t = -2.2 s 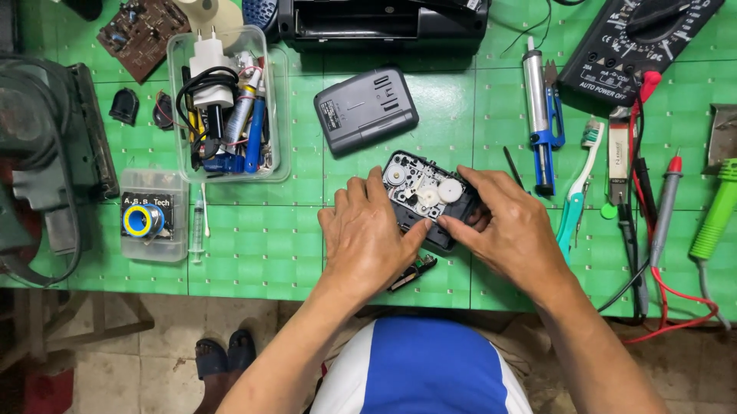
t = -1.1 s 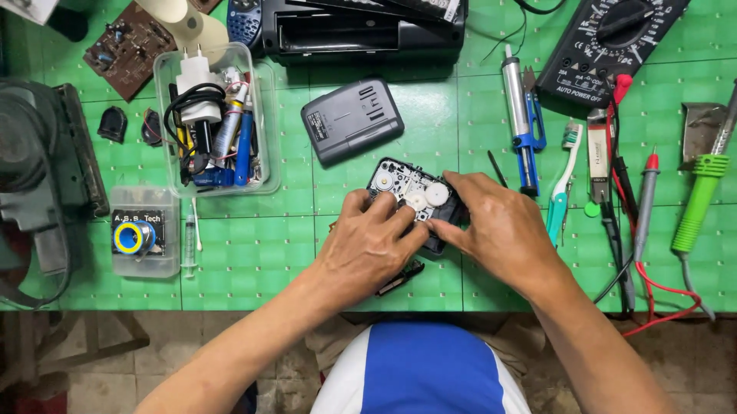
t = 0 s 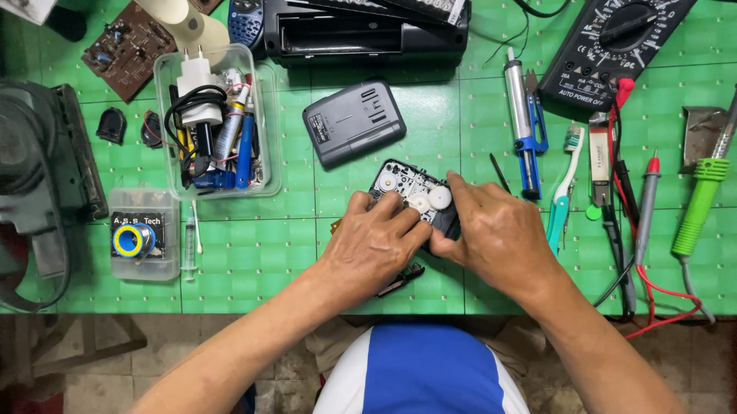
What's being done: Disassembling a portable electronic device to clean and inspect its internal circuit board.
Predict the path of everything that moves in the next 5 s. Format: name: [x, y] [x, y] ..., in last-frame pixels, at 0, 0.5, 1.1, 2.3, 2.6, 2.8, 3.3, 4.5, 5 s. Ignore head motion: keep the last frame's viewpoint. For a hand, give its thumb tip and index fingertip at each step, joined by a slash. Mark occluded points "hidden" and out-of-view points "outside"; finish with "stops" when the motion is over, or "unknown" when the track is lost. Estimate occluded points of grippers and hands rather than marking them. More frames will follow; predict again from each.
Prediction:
black plastic cassette player housing: [424, 212] [420, 211] [423, 213] [424, 218] [419, 210] [419, 209] [420, 209] [404, 209] [405, 207]
cassette mechanism with white gears: [412, 190] [413, 191] [419, 192] [421, 197] [415, 194] [413, 193] [414, 193] [393, 196] [395, 194]
orange-brown circuit board: [397, 277] [397, 277] [397, 277] [370, 269] [373, 277] [374, 277] [373, 276] [359, 261] [363, 265]
small blue-handled screwdriver: [501, 174] [501, 174] [501, 174] [507, 227] [457, 253] [451, 258] [445, 250] [451, 256] [392, 262]
left hand: [415, 232]/[412, 238] [410, 242]/[393, 231] [389, 252]/[393, 159] [404, 247]/[409, 166] [414, 250]/[398, 169] [415, 251]/[398, 161] [415, 251]/[408, 167] [373, 280]/[358, 156] [393, 271]/[369, 167]
right hand: [437, 233]/[452, 180] [434, 235]/[450, 176] [528, 196]/[523, 168] [527, 247]/[533, 233] [485, 282]/[484, 256] [481, 289]/[480, 264] [464, 282]/[465, 254] [495, 281]/[490, 256] [435, 283]/[434, 257]

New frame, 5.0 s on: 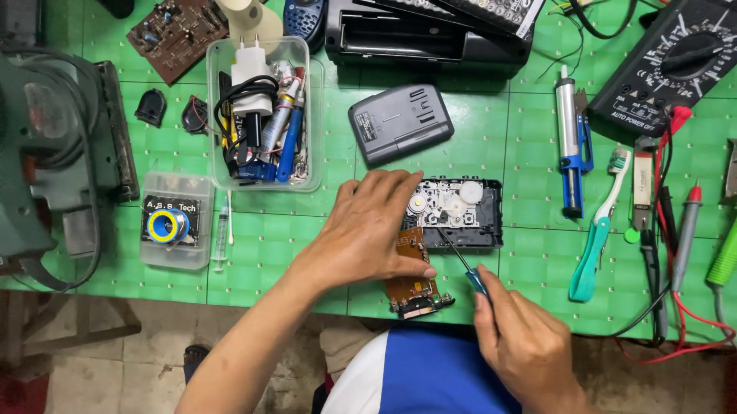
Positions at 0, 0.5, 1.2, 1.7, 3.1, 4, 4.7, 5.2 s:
black plastic cassette player housing: [454, 216] [456, 214] [464, 214] [458, 217] [452, 240] stops
cassette mechanism with white gears: [444, 202] [447, 201] [454, 201] [450, 202] [465, 231] stops
orange-brown circuit board: [410, 271] [413, 273] [426, 281] [405, 262] [403, 189] [397, 191] [402, 189] [402, 189]
small blue-handled screwdriver: [471, 273] [464, 265] [496, 293] [525, 155] [542, 227] [535, 230] stops
left hand: [436, 279]/[420, 173] [432, 256]/[423, 173] [454, 245]/[424, 177] [485, 298]/[459, 247] [431, 263]/[423, 242] [428, 258]/[422, 254] [421, 267]/[427, 251] [420, 264]/[426, 249]
right hand: [479, 295]/[481, 268] [468, 287]/[475, 264] [506, 319]/[513, 294] [539, 179]/[536, 151] [547, 244]/[557, 225] [470, 281]/[485, 255] stops

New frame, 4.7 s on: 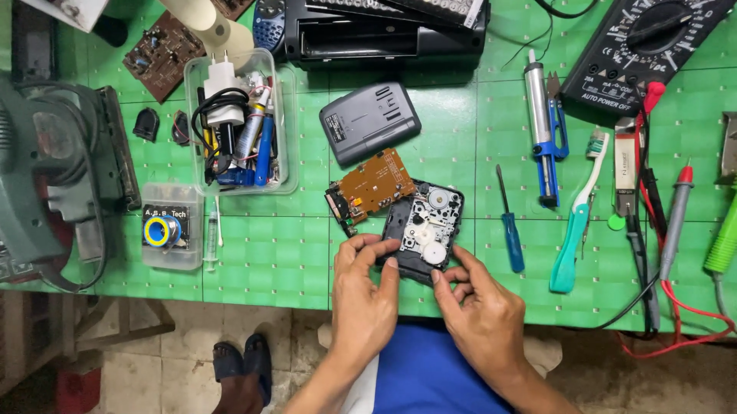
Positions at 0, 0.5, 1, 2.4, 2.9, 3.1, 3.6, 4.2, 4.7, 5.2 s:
left hand: [389, 261]/[397, 244] [390, 257]/[398, 243] [394, 254]/[400, 248] [394, 251]/[390, 251] stops
right hand: [437, 275]/[453, 246] [437, 275]/[454, 244] [437, 275]/[454, 245] [436, 277]/[459, 242] [442, 272]/[460, 234] [447, 273]/[461, 234] [446, 272]/[463, 230] [448, 272]/[467, 221] [448, 270]/[466, 219] [446, 269]/[460, 245]

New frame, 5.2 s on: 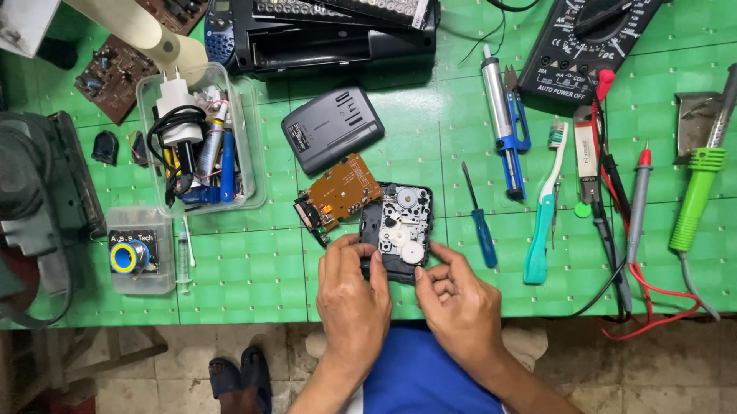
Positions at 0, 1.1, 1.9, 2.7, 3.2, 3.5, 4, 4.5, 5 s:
right hand: [420, 271]/[432, 245] [405, 282]/[425, 249] [404, 282]/[424, 248] [423, 267]/[428, 235] [423, 266]/[432, 221] [421, 266]/[433, 221] [423, 267]/[439, 237] stops

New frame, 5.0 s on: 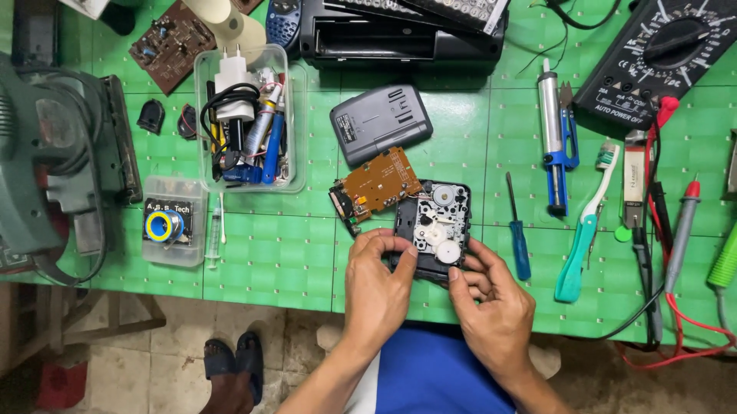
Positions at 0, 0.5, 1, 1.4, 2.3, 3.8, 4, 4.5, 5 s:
black plastic cassette player housing: [430, 231] [431, 233] [430, 232] [429, 233] [425, 235] [443, 240] stops
orange-brown circuit board: [379, 184] [379, 185] [379, 184] [376, 184] [372, 189] [364, 212] [369, 214] [388, 226] [391, 232]
left hand: [410, 248]/[411, 251] [410, 254]/[410, 254] [408, 256]/[404, 250] [406, 256]/[403, 252] [415, 263]/[406, 257] [415, 273]/[399, 263] [411, 259]/[393, 201] [381, 248]/[409, 168] [402, 263]/[396, 211]
right hand: [453, 273]/[474, 241] [452, 276]/[473, 242] [453, 276]/[476, 239] [455, 277]/[476, 239] [454, 277]/[472, 241] [490, 235]/[466, 205] [491, 231]/[466, 199] [485, 246]/[497, 225] [453, 263]/[471, 257]

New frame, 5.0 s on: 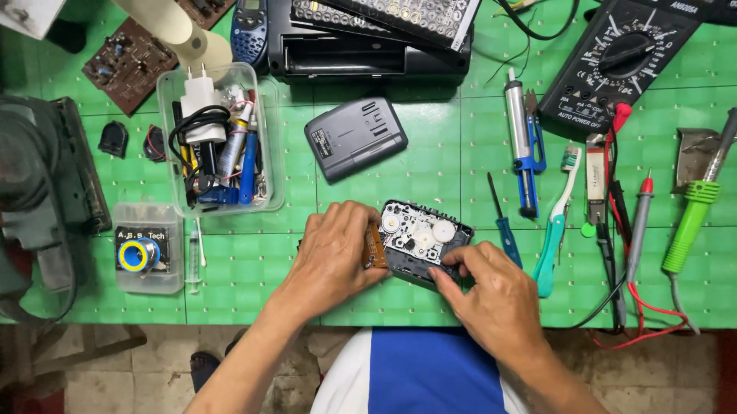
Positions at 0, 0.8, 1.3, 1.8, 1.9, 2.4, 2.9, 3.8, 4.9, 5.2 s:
black plastic cassette player housing: [421, 248] [421, 244] [422, 247] [416, 250] [415, 252] [420, 256] [433, 262] [433, 264] [441, 214] [443, 216]
cassette mechanism with white gears: [416, 232] [416, 234] [415, 238] [410, 241] [409, 242] [416, 251] [421, 252] [420, 263] [356, 235] [349, 237]
orange-brown circuit board: [373, 246] [374, 249] [374, 251] [370, 254] [370, 254] [312, 250] [303, 249] hidden [331, 238] [324, 242]
left hand: [386, 275]/[376, 226] [390, 276]/[374, 230] [392, 278]/[374, 229] [396, 286]/[372, 231] [399, 291]/[379, 221] [406, 295]/[411, 227] [402, 277]/[394, 231] [392, 282]/[412, 234] [366, 254]/[353, 203] [367, 256]/[344, 208]
right hand: [434, 272]/[451, 265] [439, 270]/[448, 268] [433, 274]/[444, 274] [429, 278]/[438, 279] [429, 277]/[438, 278] [429, 278]/[439, 281] [433, 277]/[443, 280] [468, 247]/[464, 244] [486, 244]/[496, 236] [376, 292]/[387, 244]

